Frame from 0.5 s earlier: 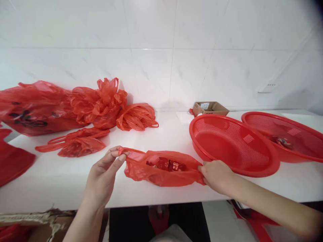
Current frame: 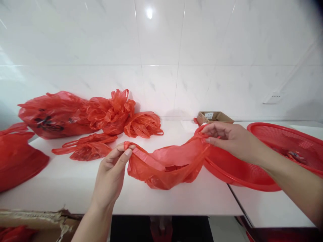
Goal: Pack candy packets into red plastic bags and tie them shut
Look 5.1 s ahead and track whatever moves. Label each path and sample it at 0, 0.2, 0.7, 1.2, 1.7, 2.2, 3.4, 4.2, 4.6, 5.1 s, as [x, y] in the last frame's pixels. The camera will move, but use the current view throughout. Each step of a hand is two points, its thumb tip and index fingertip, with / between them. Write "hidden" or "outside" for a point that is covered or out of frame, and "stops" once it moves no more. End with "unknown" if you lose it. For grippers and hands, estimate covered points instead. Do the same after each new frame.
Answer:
red plastic bag with candy: [166, 166] [164, 165] [162, 167] [156, 171] [151, 165] [164, 168] [163, 161] [162, 162] [158, 156] [158, 155]
left hand: [130, 149]/[129, 147] [131, 144]/[131, 138] [164, 158]/[162, 131] [163, 134]/[165, 148] [162, 146]/[165, 152] [150, 151]/[164, 144] [151, 149]/[148, 151] [147, 151]/[145, 156] [137, 150]/[138, 155] [137, 146]/[136, 146]
right hand: [206, 139]/[202, 135] [204, 128]/[202, 123] [178, 129]/[174, 126] [173, 140]/[167, 137] [161, 165]/[155, 169] [162, 148]/[158, 150] [173, 146]/[173, 148] [175, 146]/[175, 148] [181, 146]/[179, 146] [180, 144]/[180, 146]

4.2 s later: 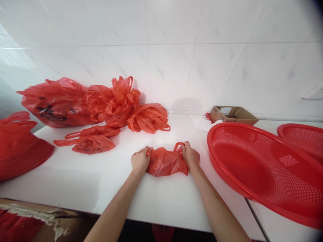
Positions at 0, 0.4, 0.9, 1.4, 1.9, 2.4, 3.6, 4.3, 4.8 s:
red plastic bag with candy: [167, 162] [162, 155] [164, 155] [168, 156] [167, 155] [135, 159] [94, 157] [89, 154] [91, 148]
left hand: [151, 149]/[149, 154] [140, 147]/[141, 152] [140, 144]/[139, 143] [160, 153]/[164, 147] [162, 151]/[161, 151] [134, 152]/[130, 154] [100, 151]/[99, 147] [95, 146]/[96, 134] unknown
right hand: [183, 146]/[182, 147] [190, 146]/[187, 145] [189, 144]/[189, 146] [175, 150]/[178, 142] [177, 151]/[175, 146] [172, 151]/[173, 155] [169, 156]/[172, 159] stops

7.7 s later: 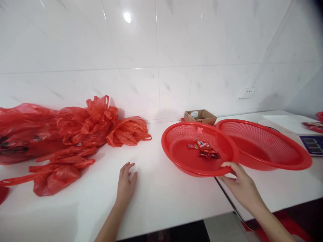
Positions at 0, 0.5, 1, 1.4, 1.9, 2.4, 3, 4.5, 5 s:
red plastic bag: hidden hidden hidden [123, 136] [126, 160] [132, 172] [134, 177] [137, 185] [138, 196]
red plastic colander basket: [200, 149] [207, 157] [205, 151] stops
left hand: [135, 173]/[134, 166] [135, 168]/[135, 163] [128, 155]/[128, 151] [122, 139]/[127, 136] [133, 138]/[133, 135] [134, 156]/[131, 158] [118, 186]/[117, 189] [106, 207]/[100, 182] [107, 205]/[113, 191]
right hand: [220, 174]/[221, 169] [245, 161]/[240, 162] [176, 152]/[174, 151] [130, 146]/[130, 138] [138, 187]/[138, 192] [141, 180]/[134, 171] [151, 173]/[147, 158] [147, 190]/[139, 179] [152, 207]/[138, 185]

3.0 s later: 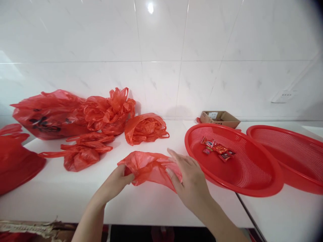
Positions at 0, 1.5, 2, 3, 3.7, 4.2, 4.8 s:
red plastic bag: [151, 169] [152, 178] [154, 189] [166, 186] [164, 185] stops
red and pink candy packets: [208, 145] [208, 145] [208, 145] [203, 131] [162, 186] stops
red candy packets: [222, 150] [222, 150] [222, 150] [222, 150] [222, 150] [211, 155] [181, 169]
left hand: [135, 175]/[134, 177] [123, 192]/[118, 167] [126, 190]/[129, 178] [132, 188]/[130, 167] [136, 191]/[134, 167] [137, 185]/[128, 167] [138, 189]/[132, 165]
right hand: [170, 170]/[167, 154] [162, 185]/[154, 172] [170, 204]/[156, 179] [204, 132]/[199, 129] [184, 158]/[175, 153] unknown

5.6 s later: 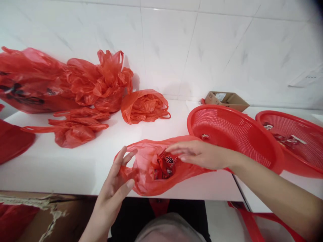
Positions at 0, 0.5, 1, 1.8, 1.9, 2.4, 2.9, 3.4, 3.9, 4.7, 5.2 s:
red plastic bag: [159, 167] [163, 164] [165, 165] [157, 170] [156, 170] [161, 164] [171, 168] [149, 153] [149, 156] [150, 162] [141, 164]
dark red candy packets: [206, 138] [210, 142] [207, 136] [177, 153] [178, 154] [169, 162] hidden hidden hidden hidden hidden
left hand: [133, 172]/[126, 147] [136, 176]/[125, 149] [138, 174]/[127, 149] [134, 177]/[125, 150] [134, 177]/[125, 150] [125, 171]/[106, 150] [78, 139]/[76, 139] [166, 121]/[170, 99] [160, 102]/[157, 116] [143, 129]/[156, 124] [133, 137]/[144, 132]
right hand: [183, 157]/[167, 151] [216, 154]/[211, 143] [207, 141]/[206, 136] [175, 163]/[162, 151] [175, 164]/[160, 148] [205, 155]/[198, 139] [254, 107]/[259, 86] [153, 84]/[146, 72] [168, 105]/[160, 102] [153, 129]/[149, 135] [147, 136]/[139, 133]

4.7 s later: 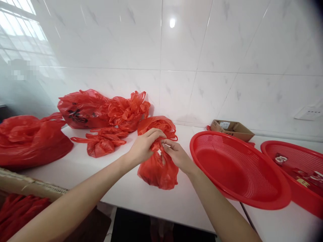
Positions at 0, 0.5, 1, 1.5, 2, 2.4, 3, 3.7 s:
red plastic bag: [158, 168] [152, 170] [152, 166] [154, 179] [154, 169] [155, 166] [154, 168] [159, 176]
left hand: [156, 143]/[165, 141] [149, 149]/[156, 146] [133, 147]/[131, 154] [157, 151]/[156, 153] [147, 154]/[145, 152] [146, 155]/[145, 152] [147, 155]/[145, 151] [157, 167]/[161, 159]
right hand: [163, 144]/[160, 148] [158, 149]/[153, 146] [177, 159]/[174, 158] [161, 173]/[159, 160] [170, 172]/[161, 161] [166, 169]/[157, 159] [164, 172]/[158, 160] [173, 182]/[168, 167]

